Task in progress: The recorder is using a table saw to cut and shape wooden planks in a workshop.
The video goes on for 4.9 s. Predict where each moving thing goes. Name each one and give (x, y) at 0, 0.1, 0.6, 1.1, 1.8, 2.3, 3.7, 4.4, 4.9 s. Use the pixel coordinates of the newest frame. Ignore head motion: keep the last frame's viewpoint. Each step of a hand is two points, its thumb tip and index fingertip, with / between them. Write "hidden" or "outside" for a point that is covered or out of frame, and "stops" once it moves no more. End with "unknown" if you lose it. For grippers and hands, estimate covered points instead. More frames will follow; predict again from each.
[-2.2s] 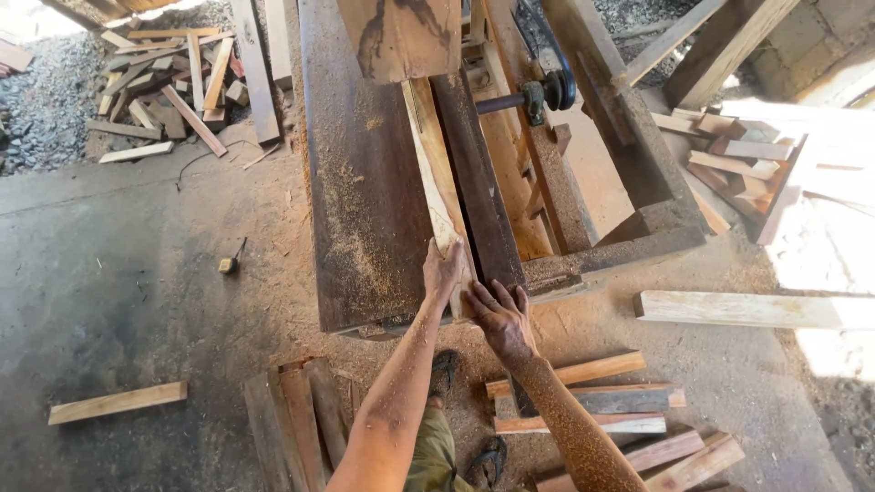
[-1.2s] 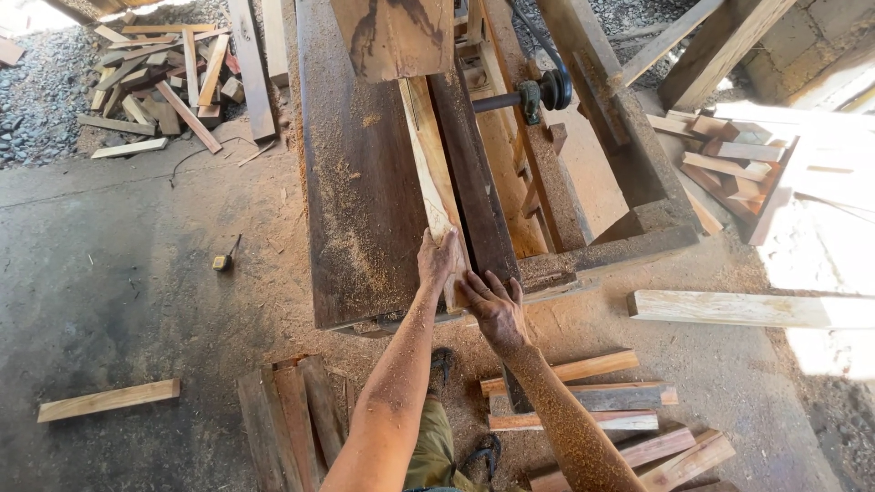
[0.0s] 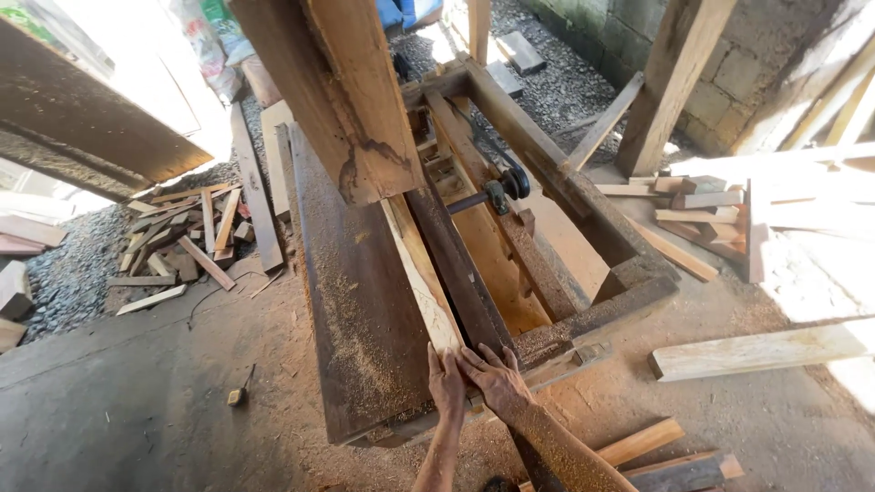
left hand: (444, 351)/(426, 341) (445, 353)/(426, 343) (445, 348)/(428, 339) (447, 346)/(429, 337) (446, 345)/(429, 338) (445, 337)/(428, 330) (441, 324)/(427, 315) (441, 319)/(425, 312) (441, 316)/(426, 310)
right hand: (477, 377)/(454, 357) (478, 380)/(454, 359) (491, 365)/(462, 349) (484, 376)/(465, 348) (485, 367)/(455, 351) (481, 361)/(454, 345) (482, 359)/(453, 340) (479, 352)/(451, 336) (477, 349)/(451, 332)

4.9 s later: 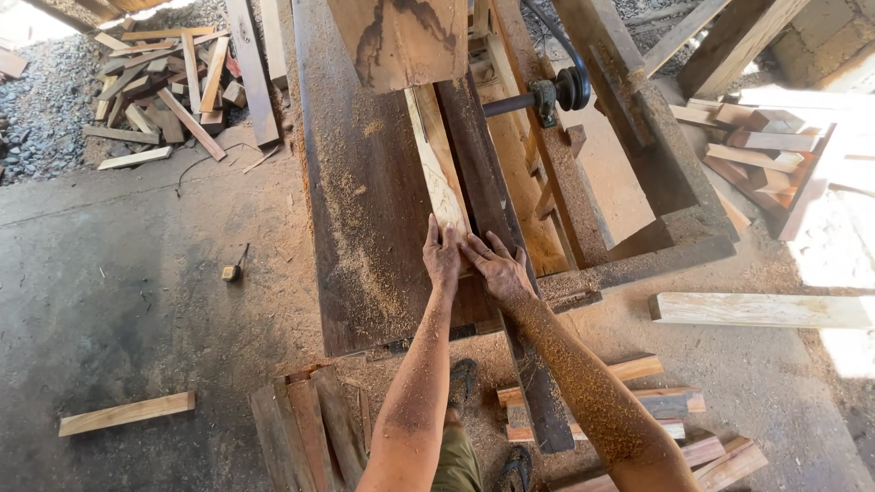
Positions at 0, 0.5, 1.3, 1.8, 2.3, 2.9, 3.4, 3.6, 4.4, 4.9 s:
left hand: (448, 223)/(432, 212) (448, 218)/(432, 206) (448, 211)/(430, 202) (446, 208)/(430, 198) (449, 235)/(425, 211) (442, 253)/(442, 242) (441, 249)/(442, 238) (442, 249)/(441, 238) (443, 236)/(446, 226) (441, 232)/(443, 222)
right hand: (485, 263)/(459, 242) (484, 259)/(459, 240) (484, 253)/(458, 230) (477, 247)/(457, 226) (469, 245)/(455, 225) (470, 245)/(449, 225) (468, 242)/(450, 223) (469, 239)/(449, 220) (473, 228)/(453, 208) (475, 223)/(454, 204)

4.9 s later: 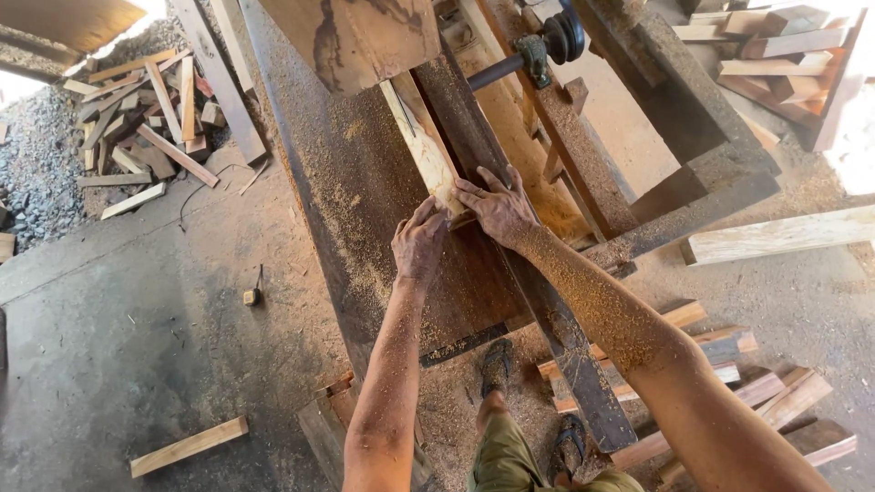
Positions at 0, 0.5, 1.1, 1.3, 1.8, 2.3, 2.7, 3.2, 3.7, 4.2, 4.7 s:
left hand: (445, 223)/(445, 211) (445, 216)/(443, 205) (439, 211)/(438, 203) (442, 214)/(441, 207) (439, 213)/(439, 207) (437, 210)/(438, 203) (437, 206)/(437, 196) (436, 203)/(436, 194) (432, 195)/(433, 188) (431, 189)/(432, 186) (428, 183)/(429, 179)
right hand: (480, 205)/(454, 190) (478, 199)/(452, 186) (466, 203)/(454, 186) (467, 202)/(453, 185) (471, 198)/(452, 183) (464, 192)/(450, 176) (463, 191)/(449, 174) (461, 188)/(448, 170) (459, 183)/(447, 165) (458, 177)/(444, 161) (455, 171)/(440, 153)

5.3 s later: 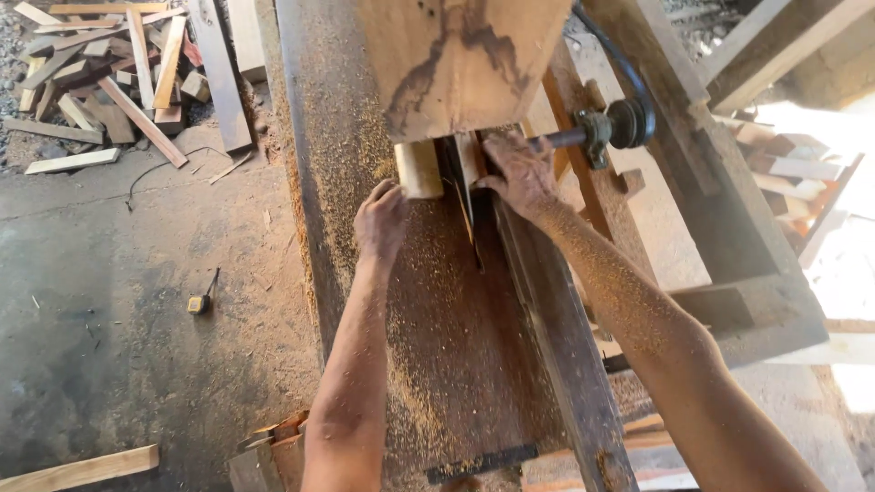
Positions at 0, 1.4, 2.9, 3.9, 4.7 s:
pale wooden plank: (469, 157) hidden outside stops
thin dark-faced wood offcut: (417, 167) (338, 351) (119, 165) (361, 176) (244, 64)
left hand: (411, 201)/(413, 196) (387, 470)/(355, 425) (192, 340)/(206, 318) (317, 150)/(375, 139) (237, 85)/(268, 59)
right hand: (478, 177)/(482, 139) outside (125, 248)/(171, 208) (348, 225)/(395, 197) (260, 121)/(296, 70)

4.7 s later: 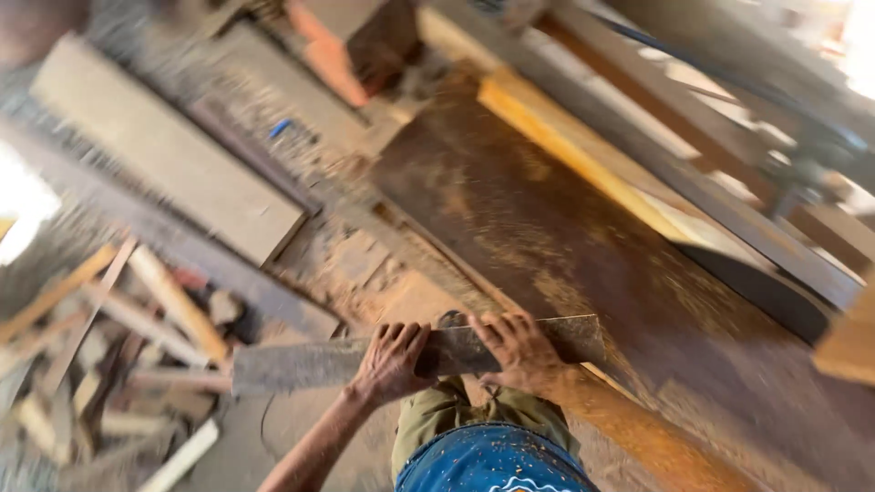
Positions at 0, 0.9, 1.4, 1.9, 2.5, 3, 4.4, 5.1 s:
pale wooden plank: (608, 171) (558, 126) (420, 193) (549, 408) outside outside stops
thin dark-faced wood offcut: (417, 355) (542, 479) (510, 477) (458, 476) outside outside (854, 217) (795, 191)
left hand: (435, 382)/(430, 327) (548, 134)/(569, 105) (378, 193)/(379, 182) (552, 391)/(572, 390) outside outside (824, 284)/(760, 253) (778, 263)/(725, 236)
right hand: (482, 390)/(476, 316) outside outside (416, 473)/(422, 484) outside outside outside (849, 161)/(820, 133)

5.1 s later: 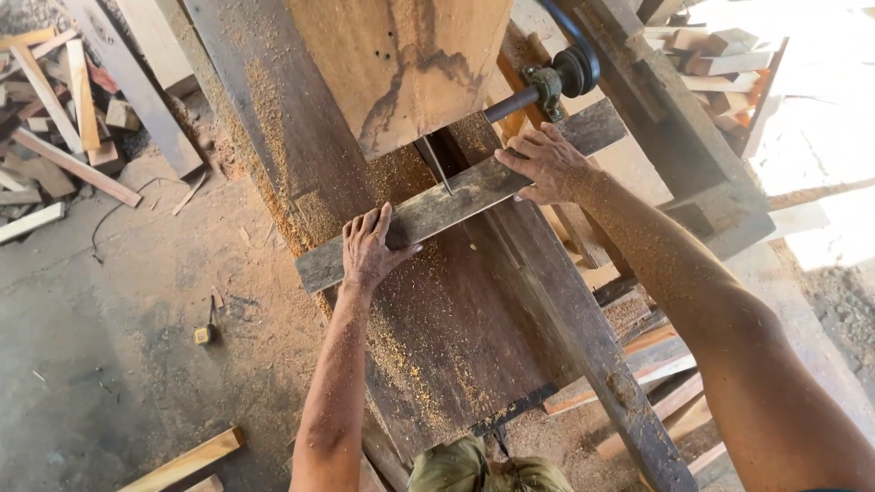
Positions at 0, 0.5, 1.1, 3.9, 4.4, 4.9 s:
thin dark-faced wood offcut: (461, 195) (321, 226) outside hidden hidden hidden
short dark-faced wood offcut: hidden (576, 119) outside hidden hidden hidden
left hand: (422, 255)/(387, 203) (362, 218)/(310, 186) outside/(403, 491) outside outside outside/(573, 488)
right hand: (519, 197)/(497, 152) (540, 150)/(539, 98) outside/(405, 488) outside unknown

